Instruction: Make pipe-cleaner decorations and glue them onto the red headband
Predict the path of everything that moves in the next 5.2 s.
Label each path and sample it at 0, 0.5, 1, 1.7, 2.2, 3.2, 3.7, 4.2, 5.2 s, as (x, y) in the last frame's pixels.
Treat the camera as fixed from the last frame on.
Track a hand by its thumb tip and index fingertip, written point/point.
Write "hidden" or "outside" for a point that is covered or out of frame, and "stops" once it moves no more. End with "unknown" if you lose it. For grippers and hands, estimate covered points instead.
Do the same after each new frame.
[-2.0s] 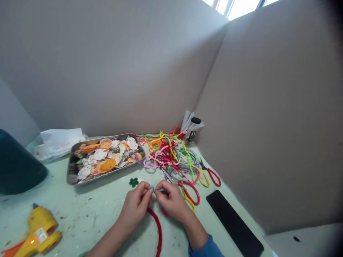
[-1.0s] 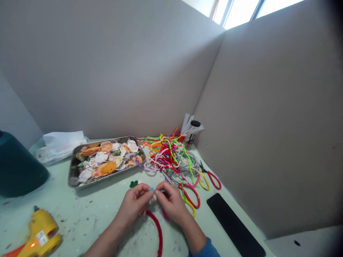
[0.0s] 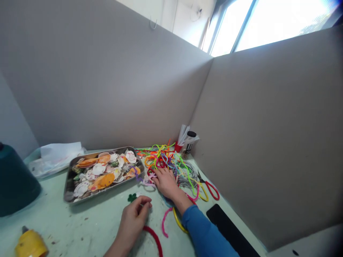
bright green pipe cleaner: hidden hidden hidden hidden hidden (144, 197) (159, 194) (146, 200) (148, 195)
left hand: (150, 202)/(151, 202) (150, 203)/(151, 202) (151, 203)/(152, 202) (150, 203)/(151, 202) (149, 203)/(151, 203) (161, 234)/(167, 234) (146, 206)/(151, 203) (134, 193)/(135, 190) (142, 197)/(144, 198)
right hand: (153, 178)/(153, 170) (160, 185)/(160, 167) (179, 159)/(181, 163) (180, 154)/(180, 156) (181, 166)/(180, 166) (146, 197)/(144, 199) (154, 182)/(151, 181) (147, 201)/(148, 196) (154, 195)/(151, 197)

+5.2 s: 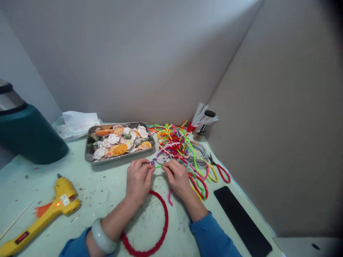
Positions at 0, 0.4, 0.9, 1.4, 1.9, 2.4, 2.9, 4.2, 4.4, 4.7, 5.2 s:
bright green pipe cleaner: (159, 166) (162, 163) (174, 162) (171, 161) (173, 160) (174, 161) (172, 166) stops
left hand: (153, 168)/(154, 169) (148, 165)/(150, 168) (155, 168)/(156, 172) (157, 168)/(156, 174) (157, 168)/(156, 171) (154, 165)/(148, 160) (154, 167)/(156, 162) (155, 168)/(157, 171) (155, 168)/(156, 171) (156, 170)/(157, 172) (158, 171)/(158, 173)
right hand: (164, 167)/(161, 169) (174, 161)/(173, 165) (188, 154)/(190, 161) (164, 167)/(163, 167) (163, 168)/(162, 163) (165, 163)/(164, 168) (160, 167)/(158, 169) (161, 166)/(160, 167) stops

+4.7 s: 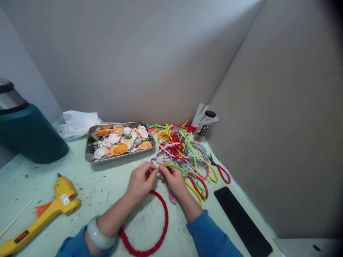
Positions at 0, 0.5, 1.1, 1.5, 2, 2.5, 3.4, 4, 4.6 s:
bright green pipe cleaner: (173, 166) (174, 165) (174, 166) (175, 168) (168, 186) (171, 179) (178, 190) (175, 189) (174, 193)
left hand: (156, 170)/(156, 172) (158, 171)/(158, 173) (159, 172)/(158, 176) (159, 170)/(158, 171) (154, 172)/(156, 173) (156, 170)/(155, 171) (161, 183)/(163, 186) (161, 173)/(158, 175) (158, 170)/(157, 172)
right hand: (161, 166)/(160, 168) (162, 166)/(162, 167) (161, 168)/(161, 170) (162, 167)/(162, 169) (157, 175)/(155, 175) (160, 172)/(158, 174) (163, 170)/(157, 165) (160, 173)/(162, 172) (160, 172)/(159, 173)

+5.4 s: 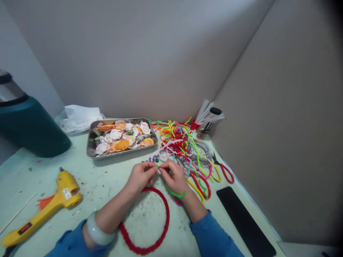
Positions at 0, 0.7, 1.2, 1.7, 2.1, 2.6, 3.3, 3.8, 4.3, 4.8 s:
bright green pipe cleaner: (175, 193) (175, 196) (162, 153) (172, 161) (174, 164) (172, 161) (173, 165) (174, 169) (174, 174) (173, 166)

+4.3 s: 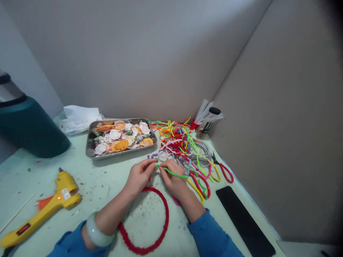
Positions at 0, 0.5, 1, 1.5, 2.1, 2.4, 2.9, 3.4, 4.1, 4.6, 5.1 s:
bright green pipe cleaner: (174, 173) (172, 166) (172, 174) (171, 174) (173, 165) (172, 170) (172, 169) (171, 162) (171, 163) (171, 161) (166, 162)
left hand: (157, 164)/(158, 164) (156, 169)/(159, 171) (157, 165)/(156, 168) (154, 169)/(159, 169) (157, 166)/(156, 170) (157, 164)/(156, 169) (157, 167)/(159, 165) (159, 167)/(157, 172) (157, 167)/(160, 167) (160, 167)/(156, 172) (157, 163)/(155, 170)
right hand: (161, 169)/(159, 169) (162, 168)/(159, 168) (160, 169)/(158, 171) (160, 170)/(157, 170) (163, 167)/(162, 167) (160, 169)/(159, 172) (162, 169)/(160, 169) (163, 166)/(162, 166) (162, 167)/(161, 167) (165, 163)/(165, 166) (160, 170)/(159, 173)

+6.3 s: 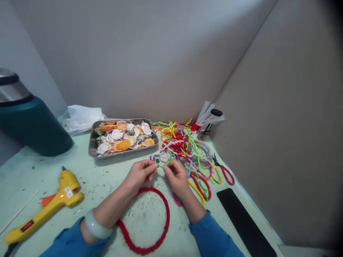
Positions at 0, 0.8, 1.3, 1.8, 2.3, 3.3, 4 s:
bright green pipe cleaner: (169, 161) (166, 162) (162, 162) (166, 162) (163, 166) (159, 163) (159, 163)
left hand: (159, 164)/(156, 170) (161, 171)/(161, 172) (162, 173)/(160, 180) (158, 164)/(156, 169) (158, 163)/(156, 169) (157, 163)/(158, 158) (155, 161)/(152, 167)
right hand: (165, 167)/(167, 172) (166, 170)/(168, 174) (165, 169)/(166, 172) (167, 163)/(166, 162) (164, 166)/(161, 168) stops

